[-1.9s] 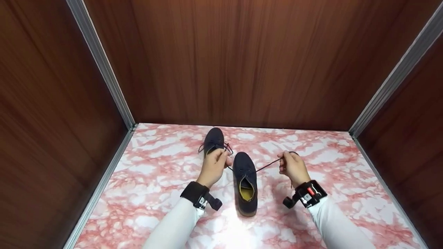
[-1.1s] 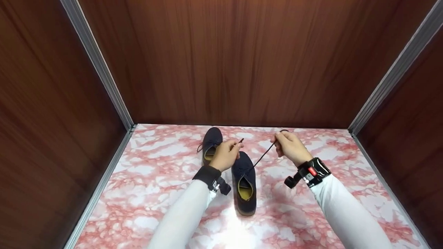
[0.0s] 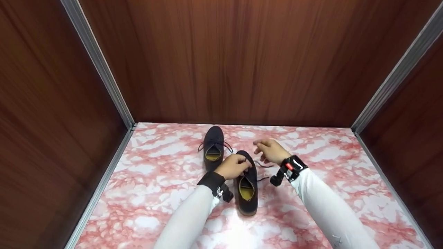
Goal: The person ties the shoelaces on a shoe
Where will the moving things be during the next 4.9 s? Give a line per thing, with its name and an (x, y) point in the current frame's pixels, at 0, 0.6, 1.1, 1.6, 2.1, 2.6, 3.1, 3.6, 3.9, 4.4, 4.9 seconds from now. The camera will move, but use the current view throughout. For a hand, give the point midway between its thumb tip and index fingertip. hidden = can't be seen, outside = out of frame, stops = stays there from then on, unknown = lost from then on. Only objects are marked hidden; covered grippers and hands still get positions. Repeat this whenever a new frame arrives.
left hand: (253, 164) (250, 161) (247, 157) (241, 156) (241, 157) (238, 161) (237, 170) (238, 174) stops
right hand: (258, 143) (258, 174) (260, 176) (267, 169) (262, 160) (252, 172) (252, 177) (259, 171) (256, 170) stops

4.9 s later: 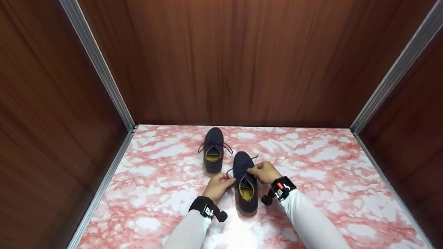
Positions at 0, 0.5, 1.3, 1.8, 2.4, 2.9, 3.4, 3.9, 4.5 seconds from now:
left hand: (238, 177) (238, 178) (237, 177) (238, 169) (236, 151) (234, 148) (229, 152) (222, 158) (221, 160)
right hand: (255, 170) (263, 152) (261, 151) (262, 152) (268, 150) (265, 153) (277, 155) (284, 160) (286, 165)

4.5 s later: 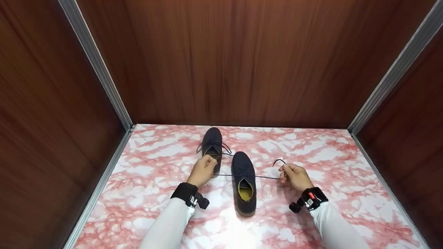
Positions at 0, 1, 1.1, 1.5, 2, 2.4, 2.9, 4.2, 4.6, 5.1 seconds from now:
left hand: (219, 160) (229, 153) (232, 155) (233, 164) (232, 173) (233, 176) (234, 175) (233, 173) stops
right hand: (284, 166) (282, 163) (282, 162) (283, 159) (276, 154) (266, 149) (254, 149) (247, 156) (253, 162) (247, 178)

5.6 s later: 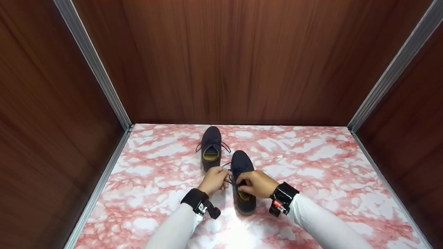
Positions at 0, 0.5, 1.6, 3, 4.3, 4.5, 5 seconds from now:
dark shoelace: (237, 176) (238, 175) (242, 170) (243, 171) (249, 166) (248, 168) (245, 170)
left hand: (234, 172) (233, 172) (236, 166) (230, 164) (253, 184) (249, 181) (244, 164)
right hand: (241, 185) (245, 181) (253, 173) (260, 156) (259, 150) stops

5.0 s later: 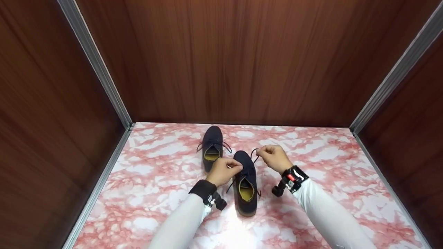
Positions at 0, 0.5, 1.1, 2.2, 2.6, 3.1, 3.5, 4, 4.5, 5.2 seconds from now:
left hand: (246, 165) (253, 165) (252, 166) (243, 167) (240, 168) (240, 169) (240, 171) (242, 175) (242, 179) (244, 179)
right hand: (260, 151) (258, 150) (257, 150) (251, 182) (258, 181) (257, 175) (251, 171) stops

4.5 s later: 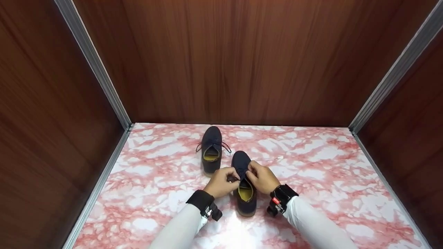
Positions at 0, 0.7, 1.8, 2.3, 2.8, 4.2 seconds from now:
left hand: (241, 180) (243, 179) (233, 172) (238, 165) (246, 168) (243, 167)
right hand: (251, 170) (251, 171) (251, 172) (250, 172) (251, 172) (255, 185)

